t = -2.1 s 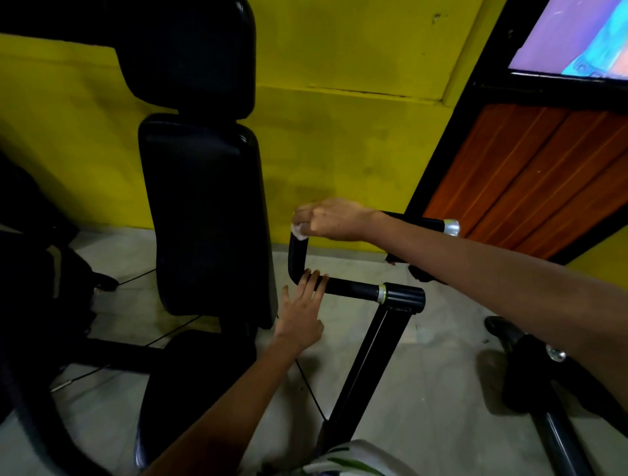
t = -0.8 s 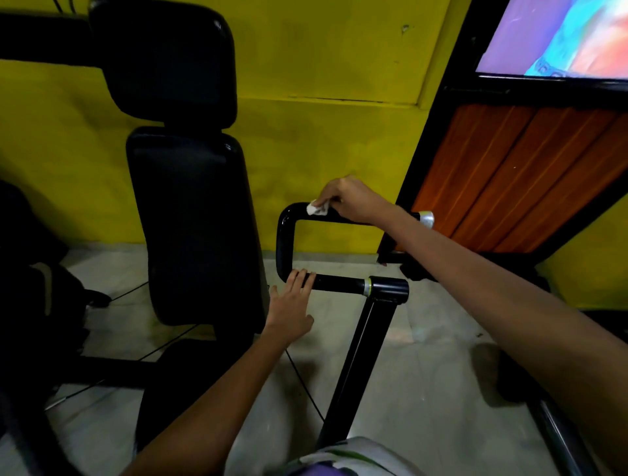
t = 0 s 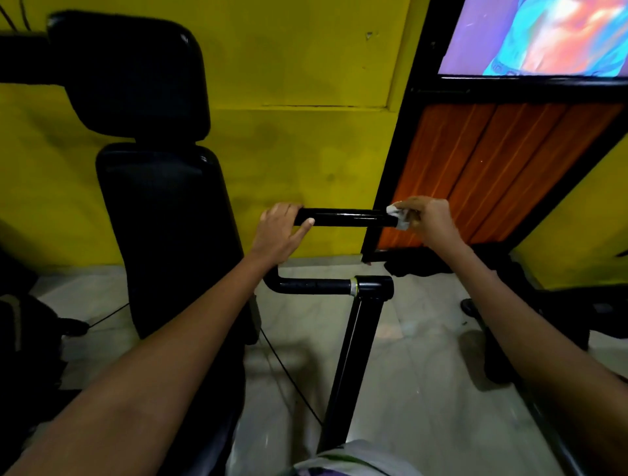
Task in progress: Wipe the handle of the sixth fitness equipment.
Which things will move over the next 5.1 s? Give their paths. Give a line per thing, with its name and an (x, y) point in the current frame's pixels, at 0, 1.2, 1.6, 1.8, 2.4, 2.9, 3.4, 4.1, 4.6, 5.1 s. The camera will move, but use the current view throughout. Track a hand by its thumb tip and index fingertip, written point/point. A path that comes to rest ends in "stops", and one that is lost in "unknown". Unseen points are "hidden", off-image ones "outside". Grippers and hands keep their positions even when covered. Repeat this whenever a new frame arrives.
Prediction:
crumpled white wipe: (398, 216) (307, 232) (279, 231) (269, 278) (261, 277) (285, 288) (285, 276) (301, 273) (341, 273) (345, 274)
left hand: (315, 218)/(300, 208) (273, 182)/(301, 203) (286, 192)/(304, 207) (292, 217)/(304, 208) (291, 217)/(300, 204) (285, 230)/(298, 201) (282, 228)/(294, 201) (278, 231)/(290, 202) (273, 235)/(285, 202) (274, 234)/(285, 202)
right hand: (411, 214)/(400, 201) (311, 233)/(301, 232) (279, 255)/(276, 238) (287, 290)/(276, 273) (278, 288)/(267, 275) (307, 291)/(293, 283) (298, 288)/(289, 273) (310, 286)/(301, 267) (348, 292)/(346, 273) (349, 293)/(346, 276)

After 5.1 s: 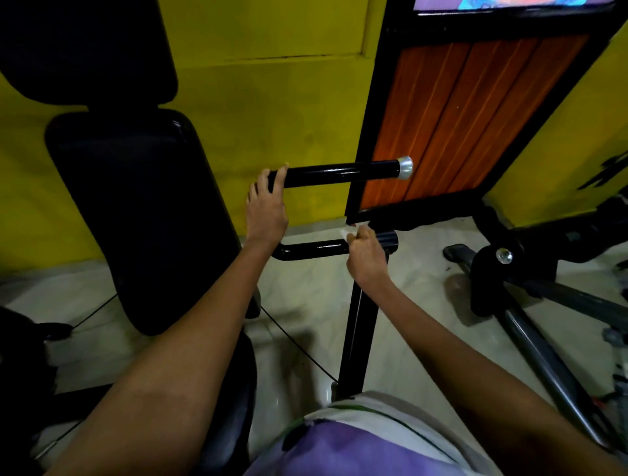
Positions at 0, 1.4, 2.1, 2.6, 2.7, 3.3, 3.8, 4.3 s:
crumpled white wipe: (348, 233) (354, 264) (335, 227) (285, 241) (294, 246) (290, 241) (343, 235) (338, 235)
right hand: (355, 251)/(349, 235) (354, 270)/(358, 260) (352, 240)/(344, 230) (302, 248)/(286, 246) (316, 253)/(290, 246) (307, 248)/(291, 242) (354, 240)/(344, 237) (351, 242)/(343, 242)

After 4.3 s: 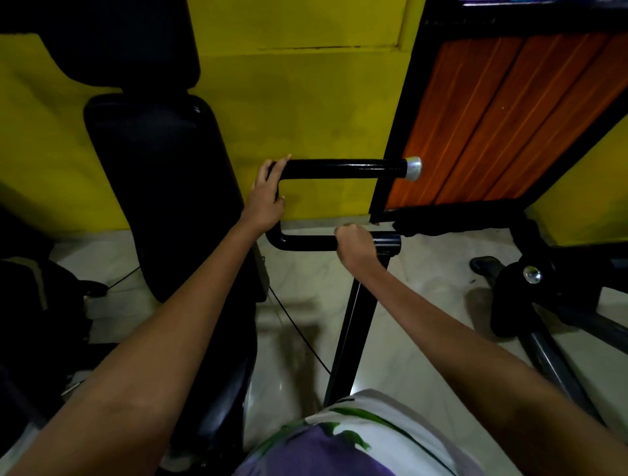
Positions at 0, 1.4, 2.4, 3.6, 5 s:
crumpled white wipe: (338, 231) (285, 228) (300, 187) (428, 186) (417, 166)
left hand: (279, 196)/(287, 155) (276, 178)/(278, 157) (277, 190)/(276, 158) (332, 244)/(309, 222) (328, 246)/(312, 233)
right hand: (349, 239)/(342, 238) (286, 223)/(282, 223) (300, 196)/(292, 180) (427, 187)/(423, 178) (426, 169)/(417, 168)

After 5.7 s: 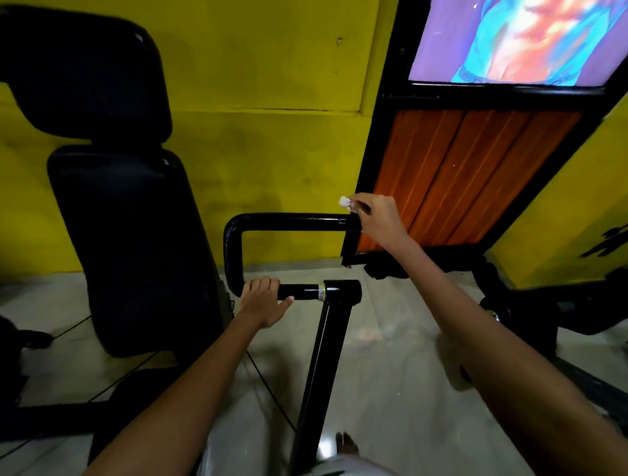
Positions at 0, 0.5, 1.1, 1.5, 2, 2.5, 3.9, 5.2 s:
crumpled white wipe: (346, 203) (316, 214) (308, 209) (288, 211) (272, 221) (252, 214) (236, 226) (348, 222)
left hand: (293, 294)/(276, 282) (303, 296)/(275, 285) (313, 284)/(278, 286) (313, 287)/(276, 286) (313, 289)/(276, 286) (306, 286)/(277, 280) (304, 289)/(290, 278) (318, 290)/(287, 280)
right hand: (351, 205)/(347, 209) (333, 216)/(323, 209) (319, 204)/(311, 202) (293, 204)/(291, 206) (284, 221)/(276, 218) (258, 211)/(253, 210) (244, 214)/(231, 218) (362, 220)/(347, 223)

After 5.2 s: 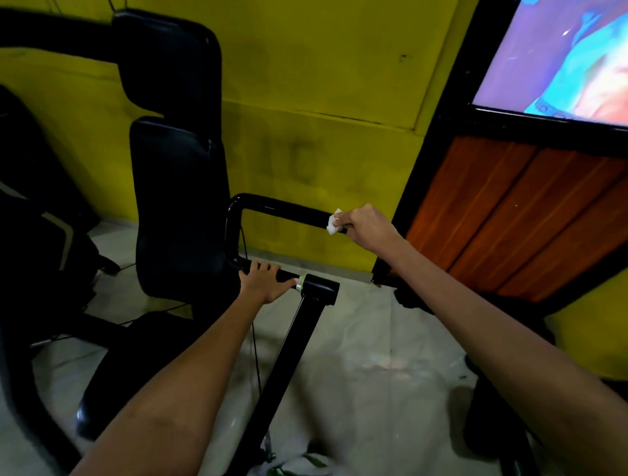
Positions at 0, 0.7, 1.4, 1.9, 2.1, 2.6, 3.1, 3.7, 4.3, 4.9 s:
crumpled white wipe: (335, 223) (336, 282) (183, 379) outside hidden hidden hidden outside outside outside
left hand: (296, 280)/(276, 265) (270, 314)/(265, 277) outside/(86, 445) outside unknown
right hand: (347, 224)/(335, 224) (352, 280)/(339, 280) (199, 367)/(182, 377) outside unknown

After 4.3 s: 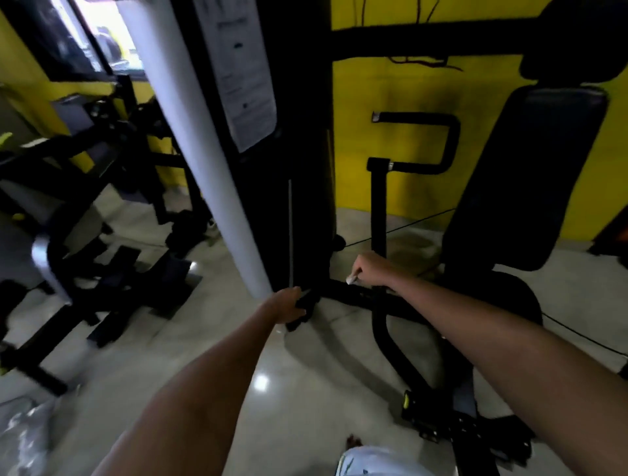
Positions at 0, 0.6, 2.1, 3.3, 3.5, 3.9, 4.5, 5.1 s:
crumpled white wipe: (351, 279) (397, 209) hidden (395, 108) (416, 108) (404, 105) (415, 114) (444, 115)
left hand: (303, 310)/(297, 296) (362, 211)/(360, 197) (376, 125)/(371, 102) (383, 128)/(384, 120) (382, 131)/(384, 118) (392, 131)/(395, 113) (390, 136)/(393, 118) (391, 135)/(393, 118)
right hand: (362, 274)/(364, 279) (402, 208)/(398, 210) (395, 109)/(382, 107) (399, 121)/(389, 121) (425, 119)/(413, 120) (407, 119)/(397, 117) (430, 122)/(419, 118) (450, 123)/(447, 114)

